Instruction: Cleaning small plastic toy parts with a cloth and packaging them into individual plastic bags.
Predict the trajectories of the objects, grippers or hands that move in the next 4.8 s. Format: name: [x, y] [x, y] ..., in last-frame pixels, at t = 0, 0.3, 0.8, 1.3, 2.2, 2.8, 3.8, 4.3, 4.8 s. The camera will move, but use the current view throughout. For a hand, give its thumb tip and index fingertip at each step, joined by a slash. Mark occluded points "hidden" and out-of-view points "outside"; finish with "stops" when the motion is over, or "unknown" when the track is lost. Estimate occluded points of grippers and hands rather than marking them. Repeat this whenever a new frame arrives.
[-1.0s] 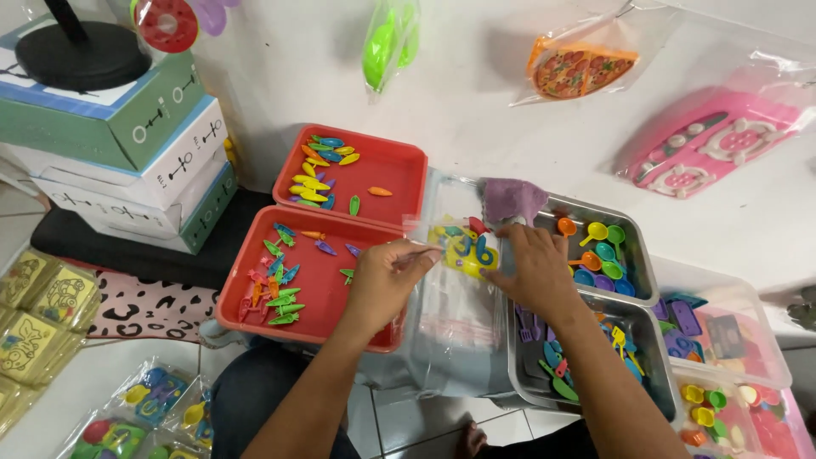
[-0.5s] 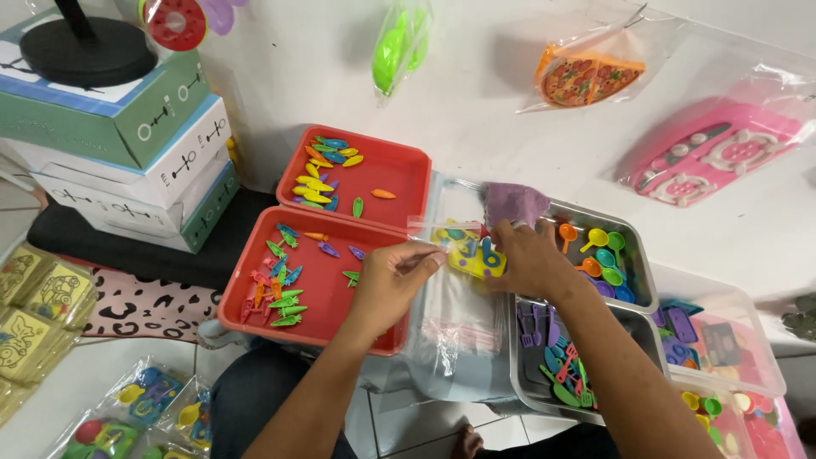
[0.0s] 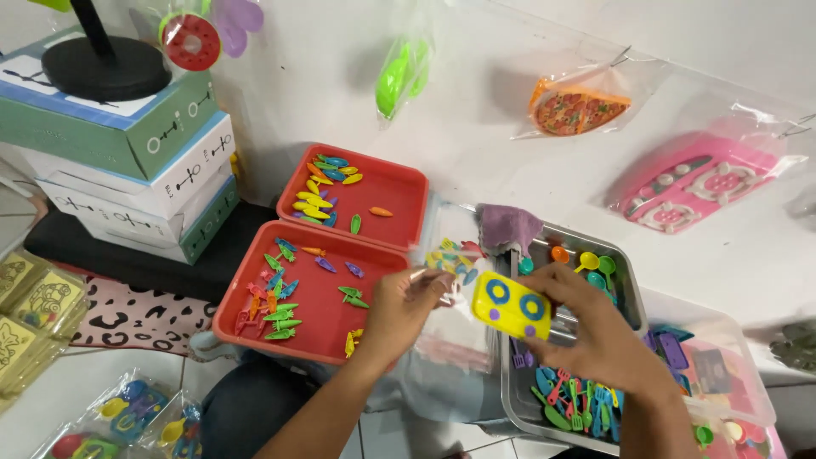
yellow toy stove with blue burners: [513, 306] [488, 313] [500, 311] [520, 312] [545, 294] [522, 294] [515, 303] [516, 314] [518, 318]
clear plastic bag: [451, 312] [455, 321] [470, 334] [479, 334] [485, 351] [485, 357] [473, 357] [477, 358] [481, 358]
left hand: [444, 283]/[450, 279] [459, 289]/[467, 288] [461, 296]/[471, 293] [483, 309]/[486, 298] [498, 330]/[500, 320] [499, 337]/[498, 328] [495, 330]/[495, 321] stops
right hand: [530, 342]/[514, 288] [497, 335]/[501, 299] [516, 343]/[518, 325] [526, 325]/[524, 304] [556, 312]/[550, 291] [542, 311]/[535, 282] [540, 316]/[536, 284] [538, 317]/[531, 288] [542, 319]/[533, 293]

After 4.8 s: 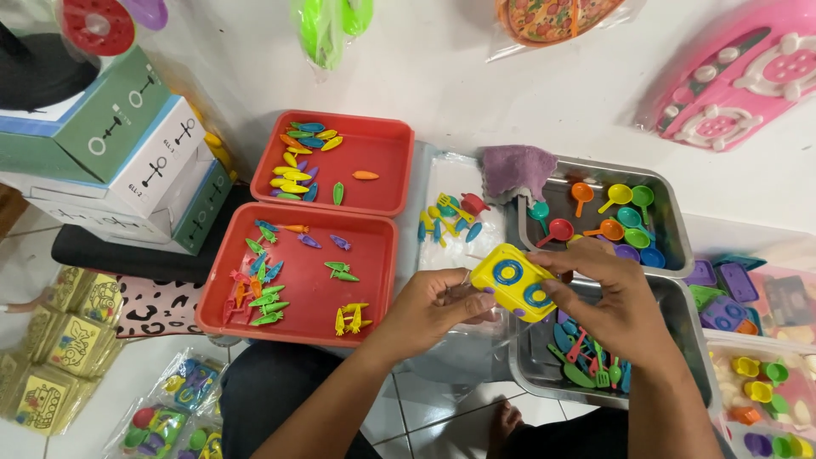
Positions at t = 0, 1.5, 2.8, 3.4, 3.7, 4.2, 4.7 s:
yellow toy stove with blue burners: [516, 283] [507, 288] [494, 307] [482, 304] [492, 295] [490, 299] [483, 308]
clear plastic bag: [477, 331] [473, 330] [473, 342] [477, 322] [478, 321] [483, 315] [482, 304]
left hand: [490, 301]/[497, 291] [465, 262]/[495, 284] [488, 305]/[502, 279] [481, 295]/[497, 258] [482, 305]/[489, 279] [483, 292]/[495, 276] [475, 288]/[486, 280]
right hand: [547, 281]/[532, 252] [535, 282]/[526, 264] [491, 321]/[483, 278] [509, 301]/[519, 251] [523, 283]/[521, 273] [521, 290]/[522, 271] [509, 293]/[507, 284]

